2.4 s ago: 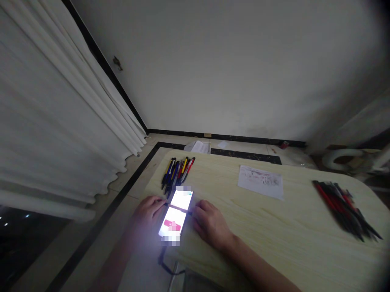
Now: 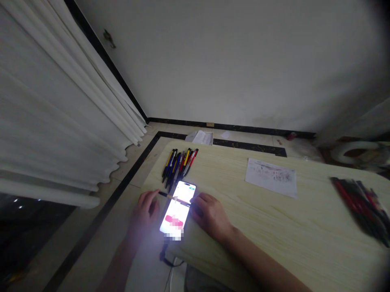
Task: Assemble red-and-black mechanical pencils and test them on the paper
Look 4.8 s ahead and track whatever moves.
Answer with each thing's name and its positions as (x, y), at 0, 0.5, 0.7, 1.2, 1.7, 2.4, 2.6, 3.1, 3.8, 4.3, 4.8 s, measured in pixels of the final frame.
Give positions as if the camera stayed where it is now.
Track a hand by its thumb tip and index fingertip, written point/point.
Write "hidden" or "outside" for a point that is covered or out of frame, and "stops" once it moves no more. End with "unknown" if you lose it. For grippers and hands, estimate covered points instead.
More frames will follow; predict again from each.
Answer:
clear gray mechanical pencil: hidden hidden hidden hidden hidden hidden hidden hidden hidden (190, 154) (231, 153)
left hand: (158, 202)/(160, 191) (166, 202)/(170, 193) (167, 201)/(171, 193) (168, 203)/(172, 195) (165, 202)/(169, 194) (160, 195)/(162, 185) (167, 182)/(168, 174) (195, 165)/(187, 167) (197, 167)/(190, 169) (195, 160)/(188, 166) (238, 153)/(234, 155)
right hand: (194, 209)/(192, 208) (193, 210)/(193, 210) (193, 209)/(193, 210) (193, 210)/(192, 209) (194, 210)/(194, 209) (196, 210)/(195, 211) (196, 211)/(195, 210) (222, 198)/(218, 188) (280, 201)/(274, 193) (295, 213)/(289, 209) (289, 187)/(282, 183)

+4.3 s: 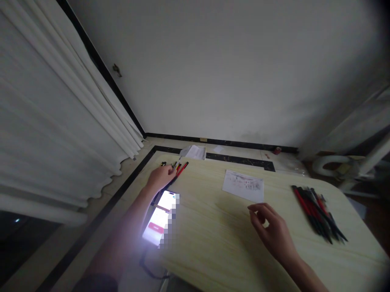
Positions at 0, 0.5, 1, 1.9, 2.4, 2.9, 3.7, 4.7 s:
clear gray mechanical pencil: (174, 166) (203, 165) (216, 161) (237, 165) (230, 163) (217, 159) (216, 158) (227, 162)
left hand: (178, 172)/(173, 177) (207, 165)/(206, 167) (219, 161)/(221, 159) (235, 165)/(238, 164) (227, 162)/(230, 161) (214, 159)/(217, 157) (213, 158)/(215, 157) (225, 161)/(227, 160)
right hand: (251, 215)/(249, 212) (248, 193)/(244, 191) (264, 171)/(260, 169) (257, 168)/(254, 178) (273, 168)/(266, 178) (280, 171)/(271, 173) (279, 171)/(270, 173) (274, 169)/(268, 173)

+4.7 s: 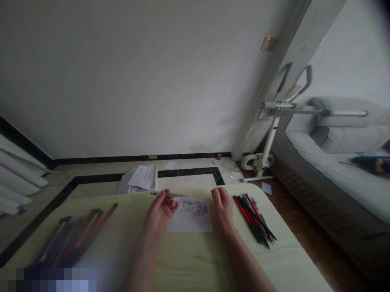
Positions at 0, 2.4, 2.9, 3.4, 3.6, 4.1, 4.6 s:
clear gray mechanical pencil: (168, 195) (174, 198) (175, 198) (181, 190) (177, 195) stops
right hand: (216, 190)/(212, 195) (193, 198)/(190, 213) (193, 199)/(191, 213) (200, 193)/(196, 211) (198, 194)/(193, 212) (190, 195)/(189, 210) (192, 195)/(190, 209)

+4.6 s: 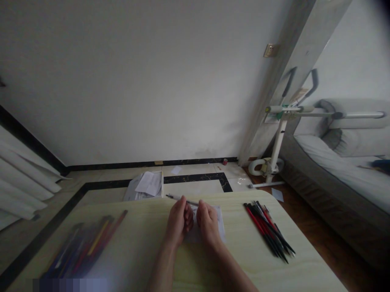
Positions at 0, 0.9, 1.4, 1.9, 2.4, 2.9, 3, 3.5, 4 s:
clear gray mechanical pencil: (185, 200) (189, 199) (189, 198) (192, 195) (184, 202) stops
right hand: (202, 202)/(201, 217) (207, 199)/(203, 213) (206, 198)/(203, 213) (211, 198)/(205, 214) (201, 201)/(198, 220) (201, 201)/(199, 218) (201, 201)/(199, 218) (198, 203)/(196, 218) (195, 207)/(194, 219)

